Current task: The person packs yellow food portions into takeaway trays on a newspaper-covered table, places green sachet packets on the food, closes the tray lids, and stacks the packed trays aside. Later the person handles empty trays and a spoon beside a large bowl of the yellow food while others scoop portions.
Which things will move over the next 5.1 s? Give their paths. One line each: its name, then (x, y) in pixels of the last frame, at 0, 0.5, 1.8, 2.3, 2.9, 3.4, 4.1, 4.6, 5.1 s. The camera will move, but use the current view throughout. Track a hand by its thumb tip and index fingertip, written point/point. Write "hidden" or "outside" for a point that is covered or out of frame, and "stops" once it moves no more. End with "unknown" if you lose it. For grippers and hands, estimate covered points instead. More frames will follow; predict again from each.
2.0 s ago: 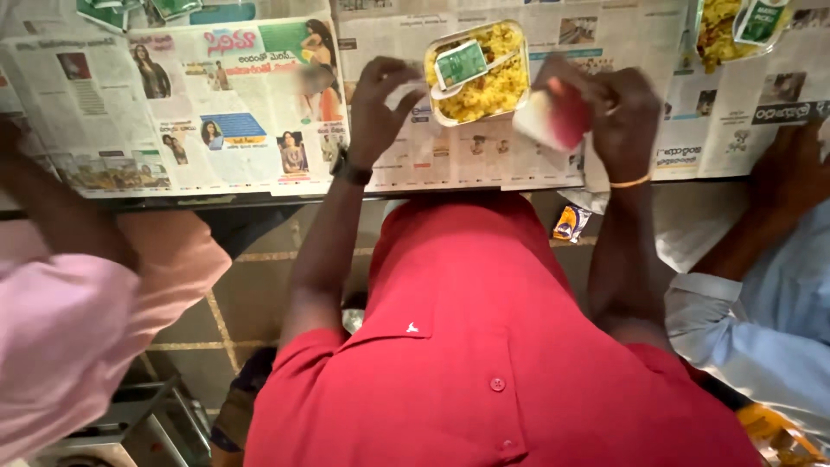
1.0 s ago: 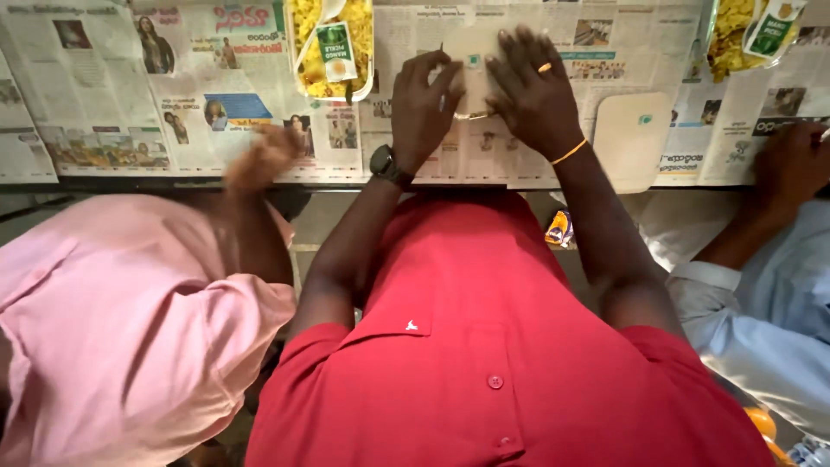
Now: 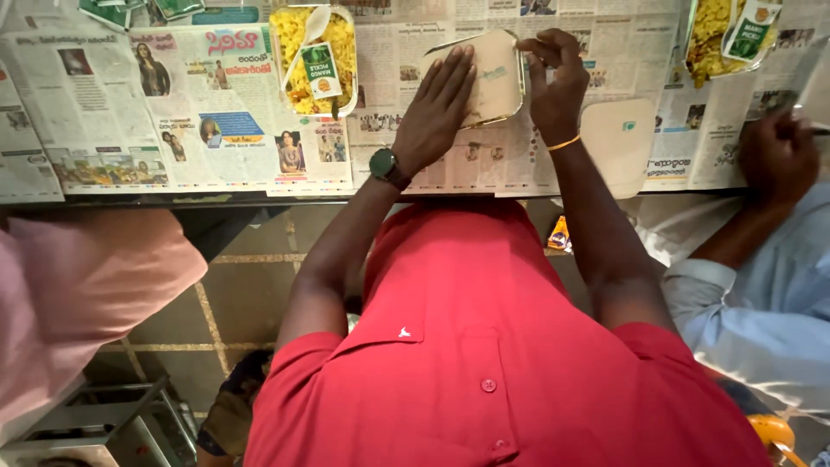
foil tray of yellow rice: (473, 80) (473, 83) (442, 102) (471, 106) (469, 112) (483, 114) (475, 116) stops
white cardboard tray lid: (473, 78) (473, 80) (442, 99) (471, 103) (469, 109) (484, 112) (476, 114) stops
foil tray of yellow rice: (315, 61) (315, 61) hidden (381, 32) hidden hidden hidden hidden hidden
left hand: (469, 107)/(472, 64) (471, 108)/(471, 65) (465, 152)/(462, 89) (333, 87)/(316, 54) (480, 138)/(485, 103) (495, 163)/(509, 115) (498, 139)/(523, 110) (498, 144)/(519, 110) (501, 136)/(520, 103)

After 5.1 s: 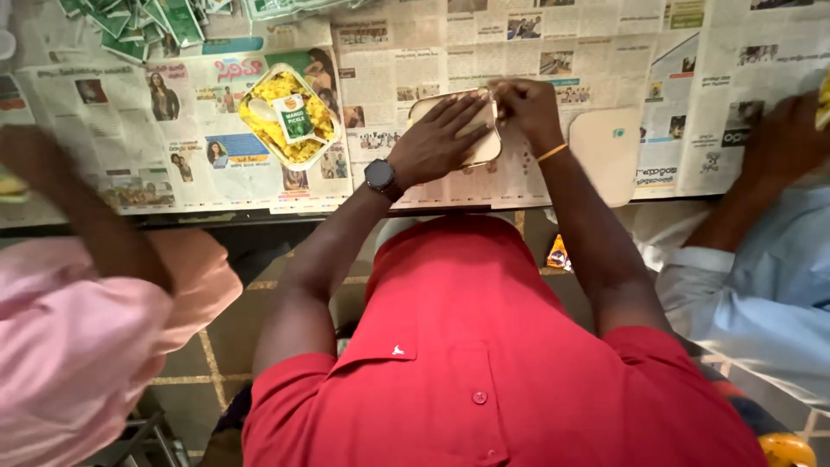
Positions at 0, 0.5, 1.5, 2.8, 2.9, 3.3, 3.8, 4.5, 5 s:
foil tray of yellow rice: (454, 130) (450, 127) (440, 126) (438, 132) (438, 131) (452, 117) (454, 113) (452, 115) (446, 116)
left hand: (473, 153)/(489, 121) (448, 143)/(463, 107) (475, 155)/(455, 111) (459, 151)/(456, 115) (461, 151)/(458, 115) (461, 136)/(472, 101) (469, 129)/(470, 94) (458, 119)/(465, 88) (471, 124)/(454, 84)
right hand: (495, 88)/(492, 85) (492, 122)/(495, 126) (465, 113)/(470, 112) (489, 125)/(484, 130) (483, 127)/(484, 131) (485, 137)/(494, 143) (492, 120)/(492, 118) (486, 94)/(494, 98) (489, 127)/(491, 130)

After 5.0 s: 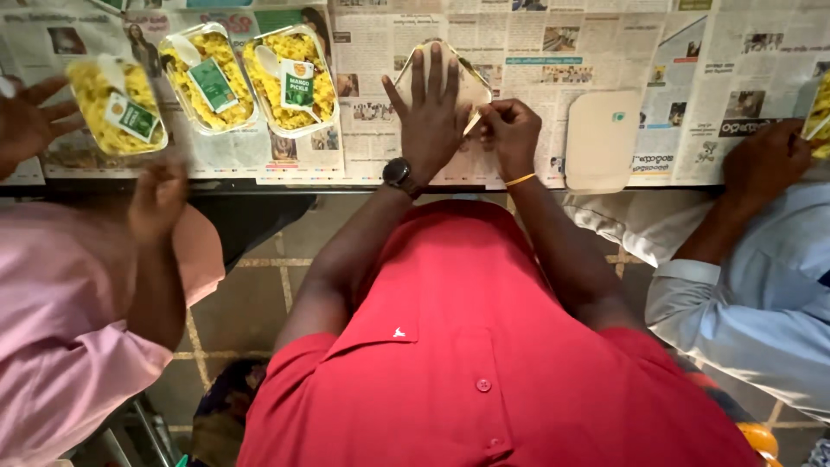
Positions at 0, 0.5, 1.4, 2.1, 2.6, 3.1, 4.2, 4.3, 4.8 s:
foil tray of yellow rice: (441, 91) (437, 91) (444, 123) (440, 127) (440, 127) (440, 127) (440, 127) (440, 111) (441, 105)
white cardboard tray lid: (441, 90) (437, 89) (444, 122) (440, 124) (440, 124) (440, 124) (440, 124) (440, 108) (441, 103)
foil tray of yellow rice: (290, 82) (290, 82) (290, 82) (364, 41) hidden hidden hidden hidden hidden
foil tray of yellow rice: (209, 79) (209, 79) (209, 79) (225, 53) (331, 41) (426, 16) (773, 10) stops
foil tray of yellow rice: (118, 105) (118, 105) (118, 105) (184, 56) (263, 40) (351, 17) (701, 6) stops
left hand: (467, 101)/(450, 57) (466, 103)/(450, 59) (462, 144)/(466, 106) (202, 73)/(198, 49) (247, 64)/(245, 47) (326, 45)/(326, 18) (518, 72)/(531, 34) (468, 107)/(472, 76) (460, 115)/(463, 81)
right hand: (484, 105)/(487, 109) (485, 99)/(487, 102) (505, 105)/(498, 107) (420, 13)/(425, 20) unknown

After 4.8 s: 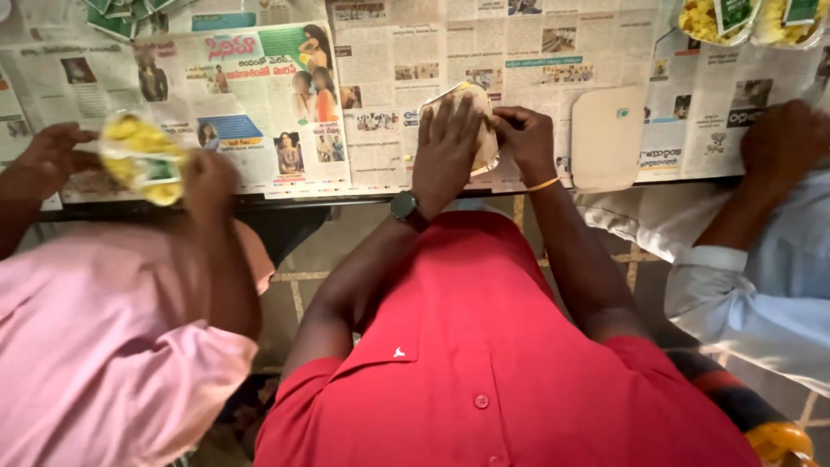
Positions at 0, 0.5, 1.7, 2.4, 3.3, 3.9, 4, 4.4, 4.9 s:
left hand: (477, 138)/(479, 105) (479, 131)/(479, 101) (480, 149)/(496, 114) (490, 155)/(488, 110) (502, 163)/(491, 103) (506, 169)/(486, 102) (508, 169)/(483, 100) (491, 164)/(494, 109) (494, 179)/(482, 124)
right hand: (494, 117)/(492, 110) (495, 108)/(493, 105) (506, 116)/(501, 115) (507, 113)/(505, 113) (499, 107)/(502, 109) (498, 103)/(500, 103) (499, 107)/(501, 105) (513, 128)/(511, 136) (515, 117)/(512, 120)

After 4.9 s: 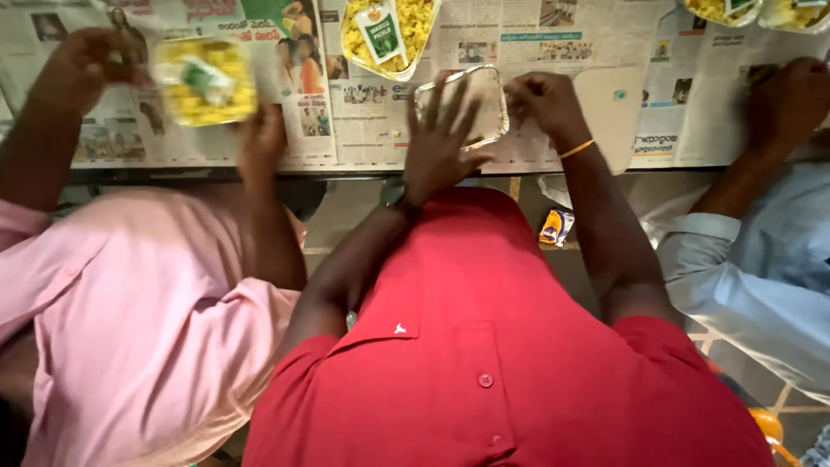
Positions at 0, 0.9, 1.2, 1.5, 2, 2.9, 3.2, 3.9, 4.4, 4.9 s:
foil tray of yellow rice: (460, 110) (475, 123) (547, 77) (580, 20) (581, 82) (581, 82) (581, 82) (581, 82) hidden hidden
white cardboard tray lid: (460, 109) (475, 121) (546, 76) (580, 18) (582, 80) (582, 80) (582, 80) (582, 80) hidden hidden
foil tray of yellow rice: (388, 29) (388, 29) (388, 29) (388, 29) (388, 29) (480, 76) (483, 69) (497, 91) (496, 79) (496, 79)
foil tray of yellow rice: (205, 80) (205, 80) (205, 80) (205, 80) (205, 80) (384, 99) (383, 95) (377, 123) (362, 110) (362, 110)
white cardboard tray lid: (604, 118) (604, 118) (604, 118) (604, 118) (604, 118) (604, 118) (564, 163) (543, 200) (571, 179) (550, 169)
left hand: (488, 156)/(477, 97) (426, 118)/(426, 123) (475, 104)/(466, 85) (516, 31)/(519, 3) (344, 163)/(333, 147) (340, 82)/(347, 58) (350, 113)/(343, 82) (340, 105)/(347, 84) (375, 79)/(362, 51) (463, 57)/(425, 16)
right hand: (511, 92)/(508, 95) (505, 72)/(508, 72) (611, 34)/(633, 10) (619, 63)/(648, 36) (428, 40)/(424, 14) (544, 77)/(542, 82) (556, 145)/(612, 120) (496, 133)/(517, 68) (533, 188)/(579, 148) (524, 179)/(584, 138)

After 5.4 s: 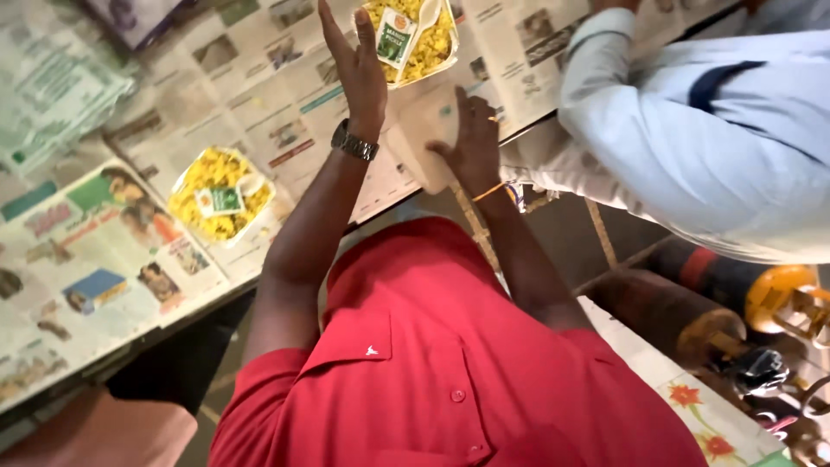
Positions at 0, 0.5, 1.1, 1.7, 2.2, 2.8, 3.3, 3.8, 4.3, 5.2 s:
foil tray of yellow rice: (222, 196) (222, 196) (222, 196) (282, 134) (300, 119) (314, 122) (305, 120) (309, 126) (306, 116) (315, 113)
white cardboard tray lid: (434, 140) (449, 124) (413, 131) (393, 137) (407, 141) (417, 121) (358, 105) (386, 170) (377, 172) (370, 145)
left hand: (361, 24)/(322, 2) (441, 26)/outside (203, 228)/(206, 215) (237, 174)/(241, 159) (262, 149)/(259, 134) (278, 151)/(272, 139) (275, 135)/(261, 120) (255, 129)/(244, 114) (261, 126)/(247, 109) (265, 106)/(263, 100)
right hand: (427, 150)/(462, 86) (482, 102)/(496, 86) (441, 125)/(448, 112) (423, 132)/(427, 121) (440, 133)/(446, 123) (469, 118)/(457, 107) (384, 80)/(379, 60) (362, 128)/(363, 111) (356, 125)/(368, 113) (356, 89)/(353, 75)

